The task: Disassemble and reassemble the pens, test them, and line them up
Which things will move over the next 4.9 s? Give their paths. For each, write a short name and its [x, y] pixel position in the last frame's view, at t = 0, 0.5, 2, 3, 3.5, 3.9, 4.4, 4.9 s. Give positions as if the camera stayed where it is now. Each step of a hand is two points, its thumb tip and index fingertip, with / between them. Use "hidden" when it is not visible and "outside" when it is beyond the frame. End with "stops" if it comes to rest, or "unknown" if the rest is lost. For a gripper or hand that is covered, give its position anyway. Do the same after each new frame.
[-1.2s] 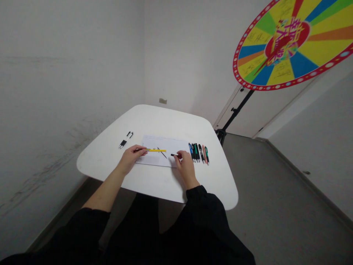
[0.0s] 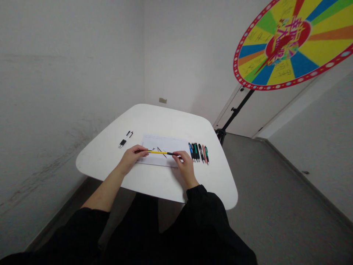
yellow pen barrel: [156, 152] [154, 154] [150, 148] stops
black pen grip sleeve: [171, 154] [164, 156] [160, 147] stops
right hand: [175, 155]/[172, 154] [167, 157]/[165, 157] [168, 151]/[166, 153] [170, 148]/[168, 148] [168, 148]/[167, 144] [165, 151]/[173, 137] [160, 156]/[162, 141] [166, 154]/[165, 156]

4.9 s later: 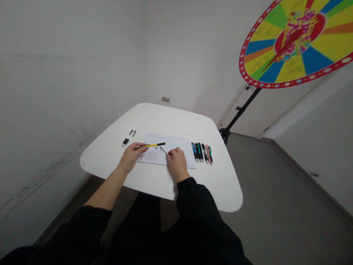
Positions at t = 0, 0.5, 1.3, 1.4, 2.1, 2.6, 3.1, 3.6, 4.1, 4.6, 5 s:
black pen grip sleeve: [161, 144] [161, 144] [161, 145] [161, 145] [164, 151] [163, 149] [163, 150] [164, 152] [163, 150] [160, 145] [160, 145]
thin black ink refill: [164, 151] [169, 148] [177, 146] [177, 146] [170, 152] [171, 149] [169, 151] [169, 153] [169, 150] hidden hidden
right hand: [169, 154]/[167, 155] [177, 153]/[173, 154] [186, 147]/[183, 148] [187, 147]/[184, 148] [173, 152]/[170, 152] [176, 150]/[175, 150] [171, 152]/[170, 154] [171, 152]/[170, 155] [174, 150]/[168, 152] [165, 152]/[162, 147] [161, 148]/[159, 150]

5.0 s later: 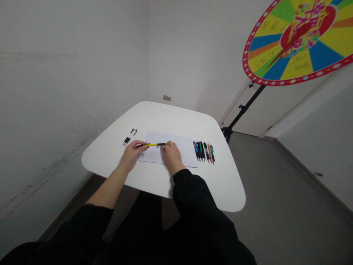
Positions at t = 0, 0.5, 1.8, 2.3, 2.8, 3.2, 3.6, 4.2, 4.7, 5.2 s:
right hand: [162, 147]/[161, 149] [165, 148]/[162, 149] [175, 142]/[175, 141] [174, 142]/[175, 141] [173, 143]/[173, 142] [172, 144]/[172, 142] [172, 144]/[172, 143] [168, 145]/[167, 147] stops

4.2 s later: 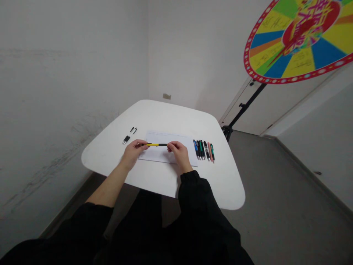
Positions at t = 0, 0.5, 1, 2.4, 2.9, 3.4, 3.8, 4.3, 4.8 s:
silver pen tip cone: [157, 146] [157, 146] [157, 146] hidden hidden hidden hidden [173, 147] [171, 142]
right hand: [168, 144]/[168, 146] [170, 142]/[170, 142] [169, 143]/[168, 143] [166, 152]/[159, 149] [167, 151]/[163, 150] [168, 150]/[166, 151] [168, 148]/[169, 148] [173, 143]/[174, 143] [172, 143]/[172, 142]

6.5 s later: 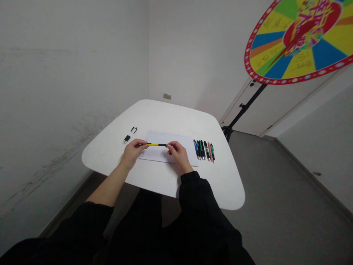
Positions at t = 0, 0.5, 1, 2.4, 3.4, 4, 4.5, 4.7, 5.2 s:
yellow pen barrel: [153, 144] [154, 146] [155, 147] [153, 143] [154, 145] [153, 145] [152, 145] [153, 148] [162, 143]
black pen grip sleeve: [162, 145] [163, 146] [165, 147] [162, 144] [163, 145] [163, 145] [162, 148] [164, 148] [169, 148]
right hand: [168, 146]/[168, 145] [168, 145]/[168, 151] [168, 143]/[169, 144] [167, 146]/[167, 142] [168, 146]/[167, 146] [167, 147]/[167, 145] [165, 149]/[163, 149] [158, 152]/[156, 151] [162, 150]/[159, 138]

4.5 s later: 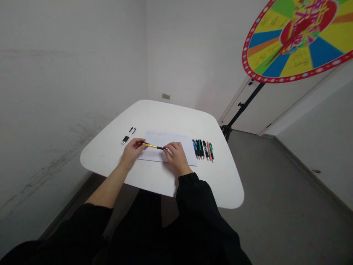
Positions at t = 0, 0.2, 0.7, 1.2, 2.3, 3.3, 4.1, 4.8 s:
yellow pen barrel: [151, 146] [151, 148] [160, 144] [182, 142] [183, 142] [185, 129] [177, 129] [176, 130]
black pen grip sleeve: [161, 148] [163, 148] [168, 148] [174, 148] [174, 146] hidden hidden hidden
silver pen tip cone: hidden hidden hidden [169, 152] [168, 149] [173, 133] [169, 135] [167, 136]
left hand: [148, 146]/[145, 141] [149, 147]/[146, 141] [149, 146]/[147, 139] [147, 144]/[147, 142] [148, 145]/[148, 144] [153, 154]/[158, 149] [163, 147]/[168, 143] [164, 145]/[168, 139]
right hand: [164, 149]/[162, 150] [157, 152]/[155, 151] [160, 150]/[158, 139] [179, 142]/[191, 133] [182, 141]/[194, 135] [174, 129]/[175, 131] [170, 130]/[170, 134] [169, 131]/[170, 135]

